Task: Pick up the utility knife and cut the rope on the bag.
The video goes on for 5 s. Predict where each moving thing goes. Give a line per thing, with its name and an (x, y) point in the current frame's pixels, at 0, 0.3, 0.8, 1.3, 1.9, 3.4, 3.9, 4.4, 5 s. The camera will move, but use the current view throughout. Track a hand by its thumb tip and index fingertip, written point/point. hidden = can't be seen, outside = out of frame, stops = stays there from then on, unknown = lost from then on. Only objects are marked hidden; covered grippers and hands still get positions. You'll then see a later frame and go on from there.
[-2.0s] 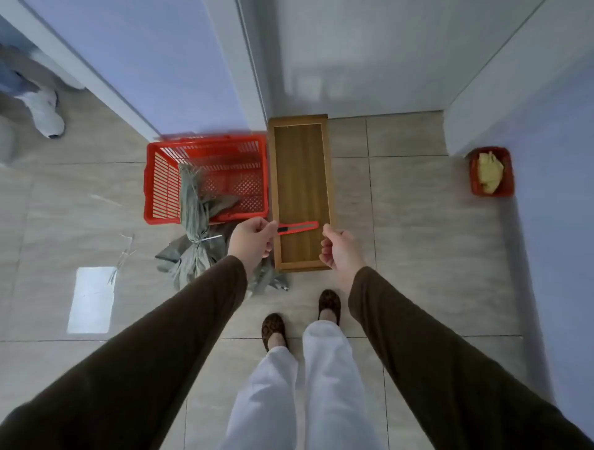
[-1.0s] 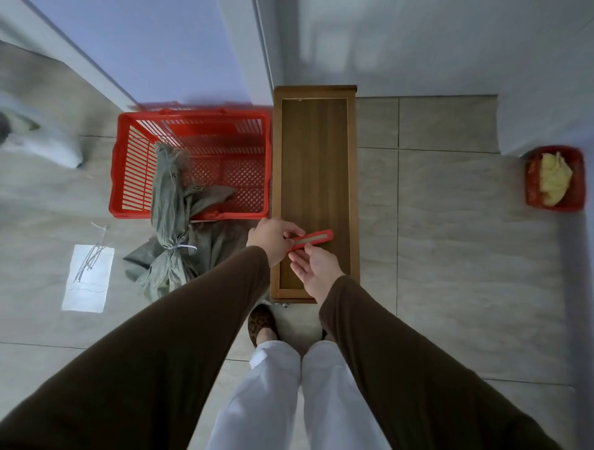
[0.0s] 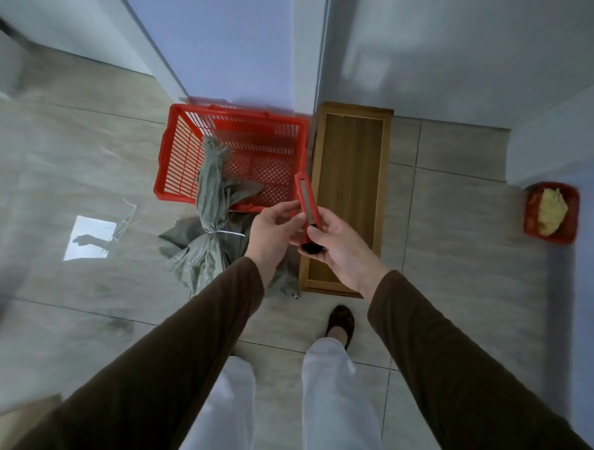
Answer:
red utility knife: (308, 212) (255, 220) (221, 248) (227, 261) (224, 231) (214, 224) (214, 229) (218, 227) (220, 224)
gray-green woven sack: (212, 237) (212, 237) (212, 237) (212, 237) (214, 258) (222, 255) stops
left hand: (302, 216)/(303, 206) (248, 224)/(256, 214) (215, 255)/(226, 248) (185, 262)/(188, 254) (199, 233)/(200, 230) (210, 215)/(209, 204) stops
right hand: (307, 227)/(300, 210) (253, 233)/(246, 220) (218, 252)/(212, 256) (218, 263)/(218, 261) (216, 233)/(216, 224) (213, 226)/(213, 226) (214, 230)/(213, 230) (215, 229)/(217, 226) (216, 224)/(218, 221)

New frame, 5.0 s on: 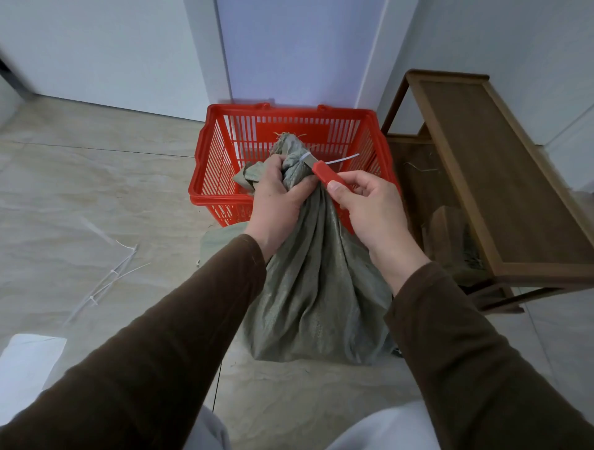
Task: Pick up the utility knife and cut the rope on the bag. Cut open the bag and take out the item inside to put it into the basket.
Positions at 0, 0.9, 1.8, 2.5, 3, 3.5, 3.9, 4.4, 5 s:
red utility knife: (332, 180) (331, 205) (327, 192) (326, 201) (339, 194) (338, 194) (352, 189) (348, 189) (332, 182)
gray-green woven sack: (314, 267) (305, 271) (296, 265) (292, 260) (295, 256) (297, 259) (295, 250) (295, 256) (294, 239)
white zip tie: (332, 161) (332, 161) (332, 161) (332, 161) (332, 161) (369, 158) (178, 154) (184, 186) (188, 212)
left hand: (315, 174)/(301, 169) (311, 190)/(311, 177) (281, 192)/(284, 183) (291, 151)/(298, 131) (297, 144)/(287, 171) (288, 171)/(294, 180) (185, 201)/(192, 197) (195, 196)/(214, 195) (290, 142)/(292, 135)
right hand: (329, 177)/(327, 180) (319, 193)/(317, 207) (338, 183)/(341, 195) (297, 178)/(299, 178) (308, 175)/(317, 174) (309, 178)/(313, 182) (324, 169)/(331, 171) (319, 172)/(326, 172) (298, 170)/(310, 183)

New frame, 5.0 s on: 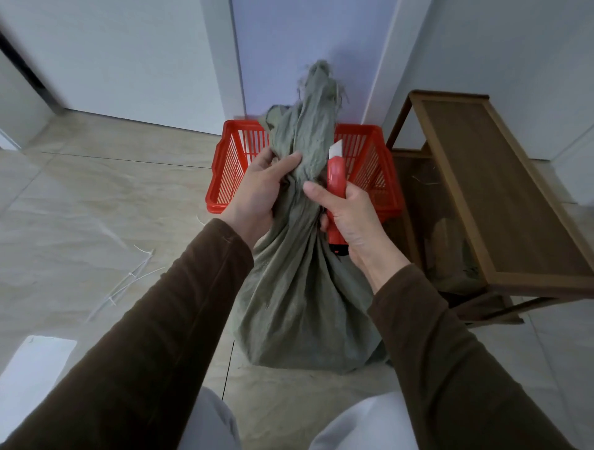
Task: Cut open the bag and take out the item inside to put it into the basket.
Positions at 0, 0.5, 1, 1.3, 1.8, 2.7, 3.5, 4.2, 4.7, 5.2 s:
red utility knife: (337, 195) (399, 106) outside outside outside outside outside (459, 111) (454, 111) outside
gray-green woven sack: (302, 246) (325, 146) outside outside outside outside (366, 8) outside outside (370, 26)
left hand: (299, 159)/(302, 152) (319, 141)/(315, 129) (285, 23)/outside outside outside outside/(329, 26) (379, 57)/(332, 121) (326, 99)/(333, 64) (378, 190)/(411, 151) (331, 156)/(346, 136)
right hand: (306, 184)/(317, 195) (359, 97)/(364, 95) outside outside outside (532, 24)/(483, 106) unknown

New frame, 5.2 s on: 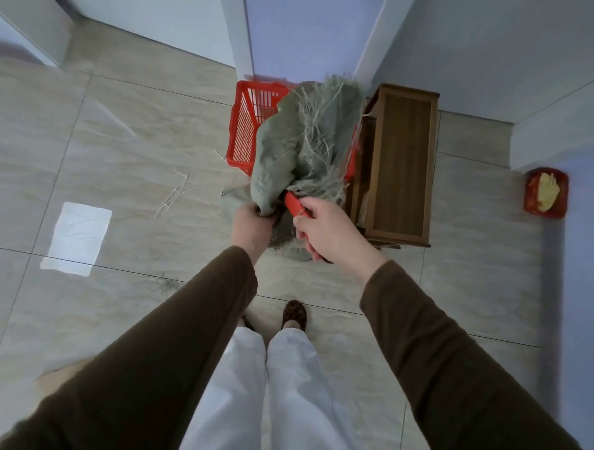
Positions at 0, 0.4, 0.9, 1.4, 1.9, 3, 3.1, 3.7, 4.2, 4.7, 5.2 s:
red utility knife: (299, 215) (321, 213) (321, 186) (319, 193) (342, 192) (306, 219) (307, 217) (301, 216) (313, 215) (329, 189) (344, 190)
gray-green woven sack: (297, 167) (298, 161) (295, 169) (296, 164) (295, 179) (285, 178) (288, 178) (288, 176) (304, 177) (296, 187) (290, 188)
left hand: (278, 213)/(280, 214) (277, 178)/(280, 181) (271, 207)/(279, 199) (284, 189)/(258, 128) (280, 211)/(287, 213) (279, 208)/(285, 211) (279, 207)/(285, 211) (280, 206)/(282, 200) (290, 209)/(296, 215) (277, 222)/(294, 214) (260, 227)/(271, 231)
right hand: (301, 216)/(293, 219) (318, 215)/(310, 207) (295, 187)/(311, 194) (298, 192)/(300, 206) (325, 193)/(327, 202) (310, 222)/(313, 230) (310, 220)/(313, 228) (300, 219)/(300, 231) (315, 218)/(313, 234) (311, 195)/(322, 186) (323, 195)/(325, 197)

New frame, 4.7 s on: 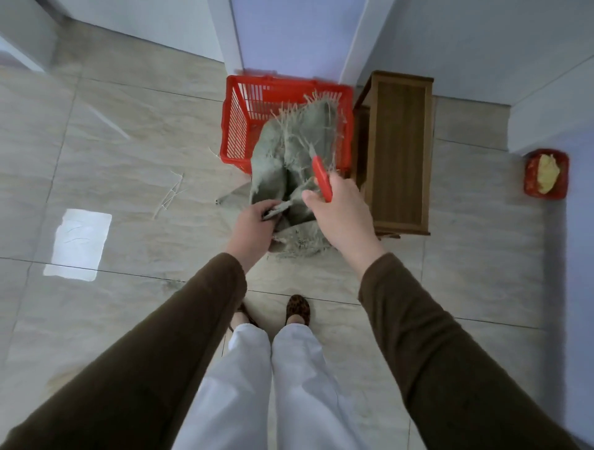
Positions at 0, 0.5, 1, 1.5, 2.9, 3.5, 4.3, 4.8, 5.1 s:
red utility knife: (323, 182) (338, 182) (351, 195) (328, 168) (307, 208) (309, 194) (319, 194) (320, 184) (347, 173)
gray-green woven sack: (290, 181) (283, 183) (308, 174) (300, 180) (293, 176) (291, 171) (310, 171) (319, 158) (308, 174)
left hand: (272, 217)/(289, 209) (255, 223)/(266, 228) (299, 180)/(292, 179) (303, 175)/(305, 185) (283, 172)/(296, 173) (282, 168)/(292, 169) (299, 196)/(312, 192) (297, 180)/(312, 174) (291, 176)/(309, 179)
right hand: (304, 188)/(316, 179) (317, 188)/(319, 190) (325, 201)/(337, 201) (305, 171)/(309, 181) (310, 213)/(314, 222) (311, 200)/(314, 205) (320, 196)/(320, 207) (318, 185)/(321, 202) (310, 158)/(333, 165)

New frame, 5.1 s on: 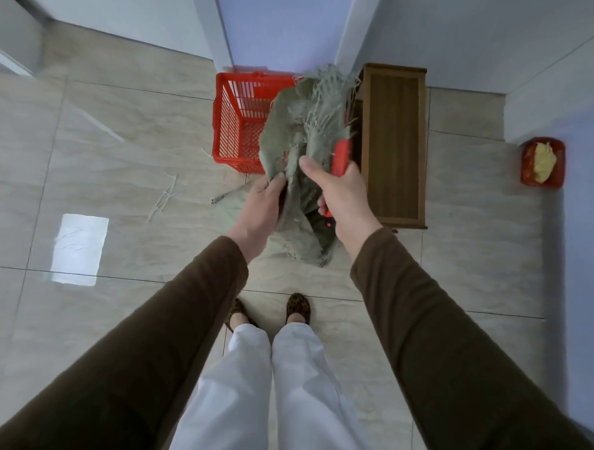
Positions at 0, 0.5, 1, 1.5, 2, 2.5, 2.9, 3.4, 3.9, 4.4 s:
red utility knife: (339, 169) (349, 183) (396, 146) (325, 163) (347, 153) (360, 157) (323, 209) (312, 192) (317, 183) (341, 187)
gray-green woven sack: (299, 172) (285, 178) (308, 179) (289, 191) (299, 184) (309, 193) (310, 183) (302, 185) (300, 187) (319, 197)
left hand: (282, 174)/(300, 176) (259, 175)/(198, 150) (289, 169)/(293, 169) (300, 176)/(299, 173) (283, 166)/(293, 155) (293, 159)/(307, 158) (292, 155)/(303, 156) (286, 165)/(294, 165) (300, 173)/(312, 170) (326, 168)/(326, 176)
right hand: (300, 155)/(325, 161) (320, 179)/(322, 177) (345, 153)/(410, 126) (299, 160)/(304, 167) (317, 148)/(320, 153) (333, 148)/(339, 152) (316, 216)/(319, 217) (309, 202)/(313, 206) (310, 189)/(312, 199) (339, 189)/(342, 202)

